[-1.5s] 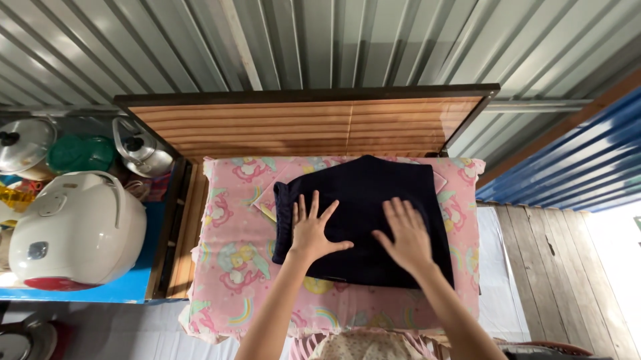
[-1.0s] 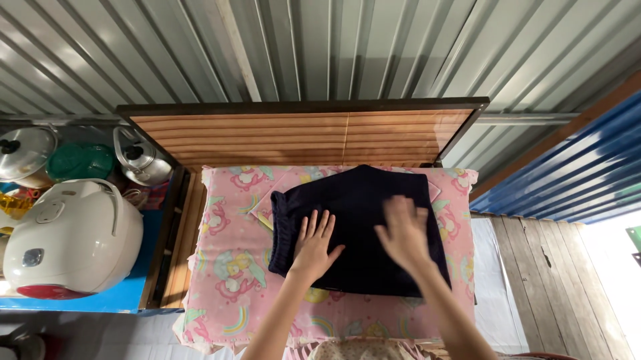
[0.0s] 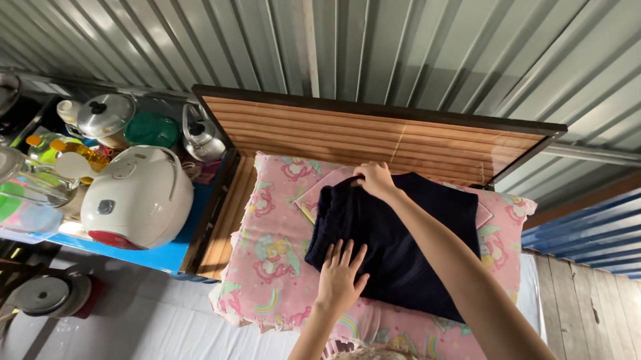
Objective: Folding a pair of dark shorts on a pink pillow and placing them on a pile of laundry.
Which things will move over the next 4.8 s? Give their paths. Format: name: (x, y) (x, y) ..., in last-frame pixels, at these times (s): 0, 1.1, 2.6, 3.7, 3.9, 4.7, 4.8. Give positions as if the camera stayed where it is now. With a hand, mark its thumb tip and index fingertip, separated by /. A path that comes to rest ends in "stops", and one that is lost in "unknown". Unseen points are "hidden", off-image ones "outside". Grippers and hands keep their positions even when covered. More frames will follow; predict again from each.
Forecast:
dark navy shorts: (393, 245) (397, 236) (406, 239) stops
left hand: (366, 274)/(363, 243) (368, 220)/(366, 205) (357, 269)/(359, 249) (380, 272)/(388, 258) (385, 281)/(391, 249) (379, 288)/(387, 261) (379, 289)/(386, 262)
right hand: (356, 181)/(356, 176) (375, 219)/(375, 196) (470, 309)/(484, 296) (430, 271)/(436, 247) (427, 263)/(443, 230) (386, 202)/(380, 179) (385, 194)/(379, 172)

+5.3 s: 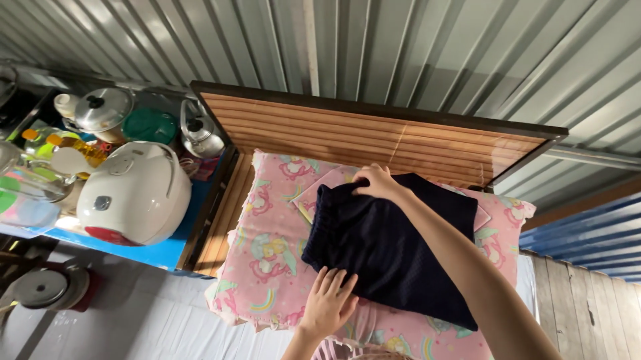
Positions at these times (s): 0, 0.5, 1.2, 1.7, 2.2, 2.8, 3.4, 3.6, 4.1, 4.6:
left hand: (355, 297)/(353, 275) (362, 299)/(360, 276) (363, 279)/(357, 276) (383, 285)/(380, 242) (372, 225)/(372, 187) (373, 225)/(367, 193) (377, 250)/(374, 219) (380, 249)/(377, 220) (370, 276)/(371, 244) (325, 285)/(341, 254)
right hand: (355, 189)/(355, 180) (357, 201)/(355, 190) (376, 208)/(378, 183) (432, 213)/(447, 187) (400, 226)/(422, 200) (423, 229)/(457, 211) (432, 262)/(458, 241) (430, 261)/(456, 240) (420, 288)/(436, 261) (457, 328)/(448, 302)

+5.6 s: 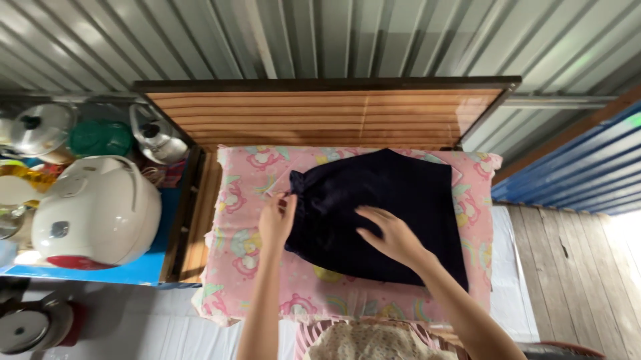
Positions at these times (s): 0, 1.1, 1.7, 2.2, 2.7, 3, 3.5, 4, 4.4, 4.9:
left hand: (294, 196)/(288, 197) (295, 234)/(285, 208) (325, 204)/(328, 183) (345, 214)/(336, 185) (345, 211)/(336, 183) (345, 208)/(329, 180) (356, 241)/(351, 209) (350, 224)/(339, 194) (352, 211)/(344, 181) (359, 216)/(331, 175)
right hand: (361, 232)/(359, 211) (323, 246)/(327, 194) (376, 199)/(382, 176) (419, 187)/(437, 160) (371, 231)/(381, 201) (414, 218)/(438, 192) (367, 257)/(377, 225) (420, 236)/(443, 206) (358, 216)/(364, 186) (382, 191)/(389, 163)

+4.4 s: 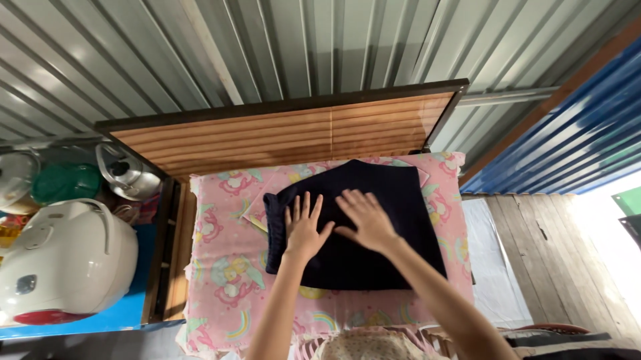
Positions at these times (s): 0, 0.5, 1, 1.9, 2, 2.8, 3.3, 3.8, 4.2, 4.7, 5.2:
dark navy shorts: (356, 227) (356, 227) (356, 227) (350, 231) (355, 230) (363, 228) (375, 144) (355, 226) (357, 233) (358, 230) (357, 226)
left hand: (332, 224)/(320, 195) (339, 228)/(307, 192) (339, 229)/(313, 195) (335, 188)/(324, 166) (334, 192)/(321, 172) (301, 227)/(293, 215) (286, 168)/(273, 150) (267, 233)/(275, 222) (268, 201)/(268, 205) (294, 205)/(281, 187) (358, 299)/(359, 273)
right hand: (338, 229)/(340, 198) (359, 201)/(362, 172) (348, 188)/(351, 160) (390, 184)/(387, 159) (392, 186)/(387, 167) (407, 181)/(407, 164) (468, 125)/(478, 109) (438, 273)/(428, 267) (444, 283)/(432, 272) (445, 282)/(433, 270) (444, 277)/(431, 262)

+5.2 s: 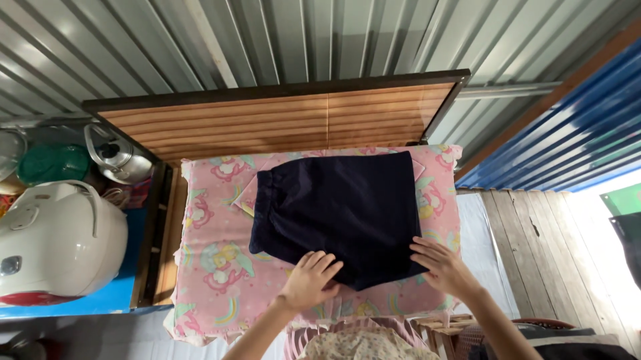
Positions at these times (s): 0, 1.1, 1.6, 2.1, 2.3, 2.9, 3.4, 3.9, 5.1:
dark navy shorts: (340, 217) (337, 205) (338, 204) (336, 202) (333, 202) (332, 202) (334, 204) (329, 201) (335, 204)
left hand: (339, 289)/(341, 264) (326, 227)/(316, 228) (332, 214)/(326, 205) (321, 228)/(311, 221) (293, 244)/(285, 239) (346, 223)/(341, 207) (340, 222)/(341, 209) (333, 223)/(339, 211) (266, 194)/(262, 175)
right hand: (426, 270)/(413, 255) (404, 228)/(413, 217) (404, 231)/(415, 226) (403, 226)/(414, 223) (400, 225)/(412, 223) (398, 221)/(410, 218) (401, 168)/(410, 166) (368, 213)/(361, 202) (323, 253)/(312, 223)

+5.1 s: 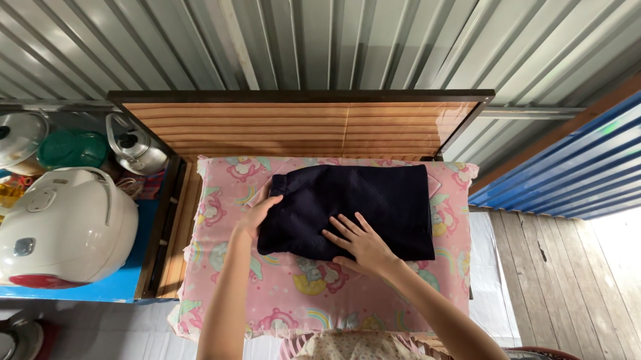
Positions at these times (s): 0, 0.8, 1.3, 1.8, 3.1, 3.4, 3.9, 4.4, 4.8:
dark navy shorts: (349, 212) (378, 212) (382, 212) (384, 211) (387, 215) (391, 212) (386, 216) stops
left hand: (281, 197)/(277, 177) (378, 236)/(367, 193) (356, 256)/(359, 218) (356, 257)/(370, 224) (365, 262)/(381, 237) (361, 262)/(380, 241) (376, 206)/(383, 194) (383, 204)/(385, 179) (380, 246)/(380, 214)
right hand: (333, 261)/(324, 229) (393, 208)/(386, 203) (402, 218)/(405, 195) (417, 235)/(431, 215) (380, 174)/(386, 162) (404, 184)/(413, 175) (393, 203)/(396, 181) stops

